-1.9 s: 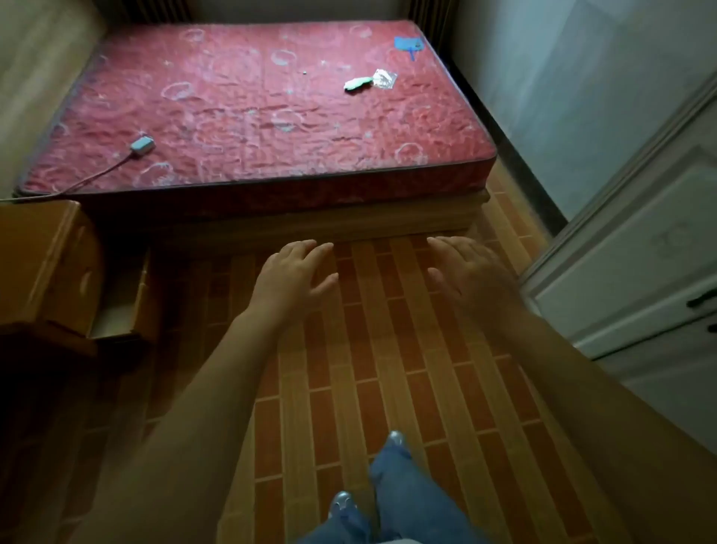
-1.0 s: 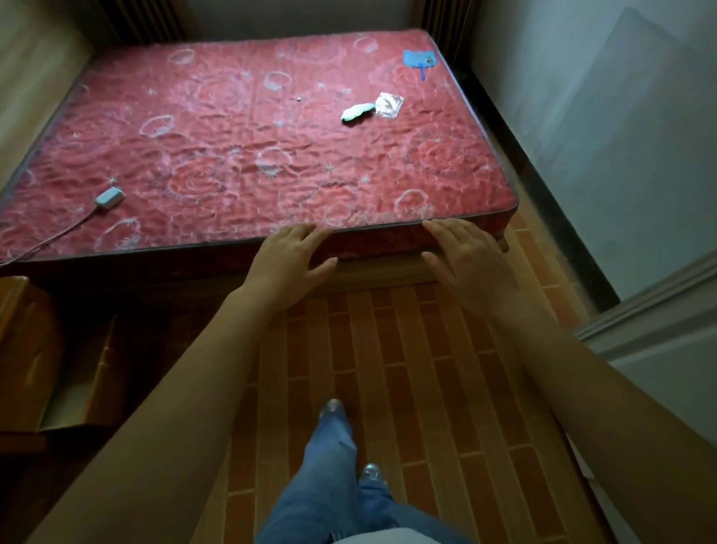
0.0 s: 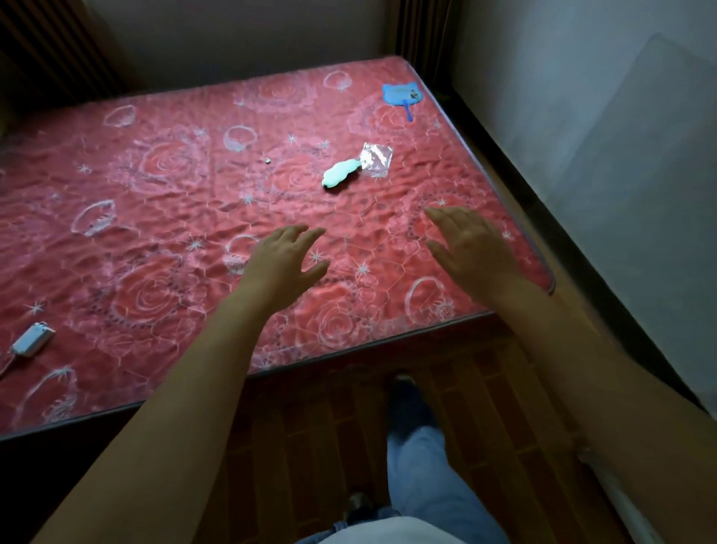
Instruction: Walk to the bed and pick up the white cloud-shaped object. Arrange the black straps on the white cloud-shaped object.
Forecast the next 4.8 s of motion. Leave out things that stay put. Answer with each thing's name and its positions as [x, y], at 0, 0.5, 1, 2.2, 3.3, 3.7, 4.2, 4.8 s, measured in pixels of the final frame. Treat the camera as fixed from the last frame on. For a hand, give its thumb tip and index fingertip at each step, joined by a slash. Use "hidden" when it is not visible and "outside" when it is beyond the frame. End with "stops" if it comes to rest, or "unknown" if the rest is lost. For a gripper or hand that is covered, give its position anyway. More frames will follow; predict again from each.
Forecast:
white cloud-shaped eye mask with black straps: [341, 172] [341, 172] [341, 172] [341, 172] [341, 174] [344, 176] [352, 178] [367, 129]
left hand: [328, 261]/[321, 223] [361, 162]/[351, 136] [363, 145]/[354, 121] [337, 222]/[323, 208] [345, 226]/[318, 209] [345, 228]/[318, 209] [339, 223]/[317, 208] [328, 148]/[329, 147]
right hand: [430, 241]/[428, 210] [431, 143]/[426, 124] [429, 129]/[424, 111] [366, 207]/[364, 197] [343, 180]/[344, 182] [349, 185]/[348, 181] [361, 186]/[359, 182] [381, 134]/[378, 128]

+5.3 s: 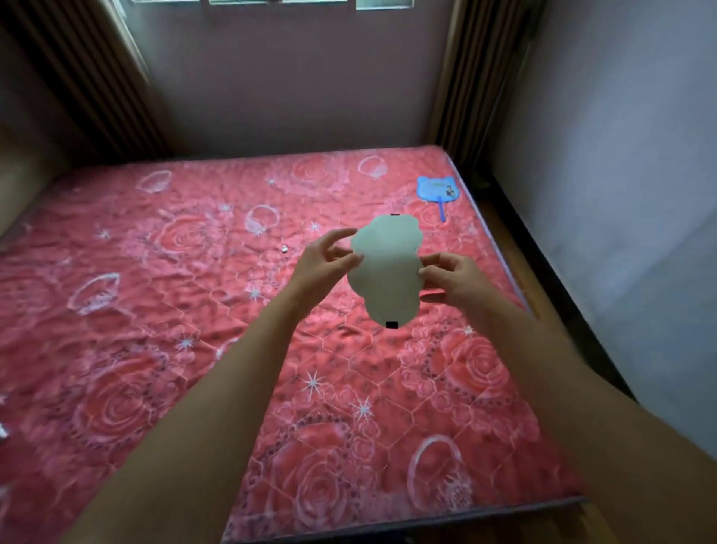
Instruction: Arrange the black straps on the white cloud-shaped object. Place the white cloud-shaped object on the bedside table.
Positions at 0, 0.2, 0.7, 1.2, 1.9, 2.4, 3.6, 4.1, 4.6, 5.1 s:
white cloud-shaped eye mask with black straps: [388, 269] [389, 271] [391, 271] [402, 258] [357, 254] [311, 236] [183, 272] [49, 384] outside hidden
left hand: [360, 256]/[358, 230] [374, 276]/[366, 234] [372, 261]/[377, 242] [378, 247]/[372, 240] [364, 244]/[356, 248] [311, 225]/[303, 231] [193, 260]/[185, 264] [64, 358]/[54, 366] outside unknown
right hand: [419, 272]/[412, 266] [417, 269]/[411, 256] [418, 270]/[408, 252] [419, 239]/[415, 237] [390, 247]/[380, 239] [383, 254]/[390, 247] [321, 256]/[303, 248] [167, 328]/[186, 341] outside outside

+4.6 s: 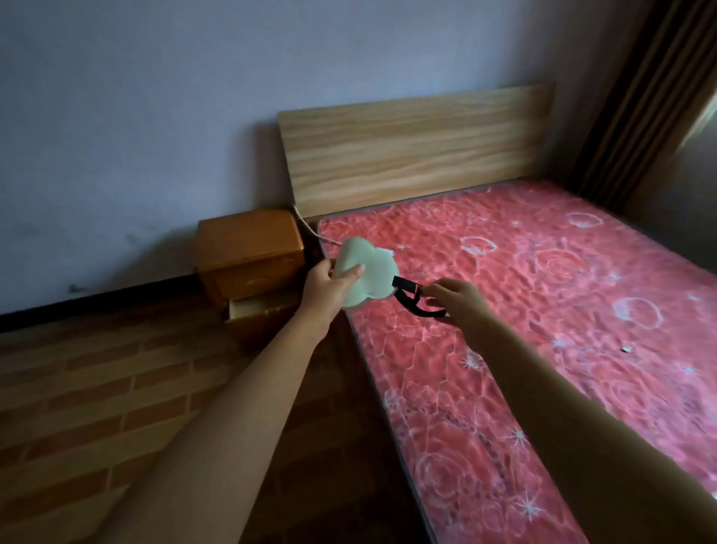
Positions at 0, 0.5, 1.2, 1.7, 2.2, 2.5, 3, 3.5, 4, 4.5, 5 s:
white cloud-shaped eye mask with black straps: [364, 271] [236, 295] [151, 304] [181, 260] [206, 196] [208, 188] [204, 168] [212, 183] [230, 205] [240, 233] [241, 235]
left hand: [363, 262]/[353, 262] [227, 286]/[222, 288] [139, 296]/[136, 299] [174, 254]/[170, 258] [201, 190]/[197, 195] [202, 182]/[199, 189] [200, 162]/[199, 169] [207, 179]/[205, 185] [226, 201]/[223, 206] [237, 230]/[233, 236] [235, 231]/[228, 234]
right hand: [423, 290]/[424, 296] [293, 297]/[293, 305] [255, 286]/[250, 289] [227, 251]/[228, 264] [246, 195]/[251, 201] [244, 183]/[246, 189] [238, 166]/[236, 168] [244, 178]/[242, 179] [258, 199]/[257, 199] [265, 225]/[265, 228] [263, 227]/[265, 229]

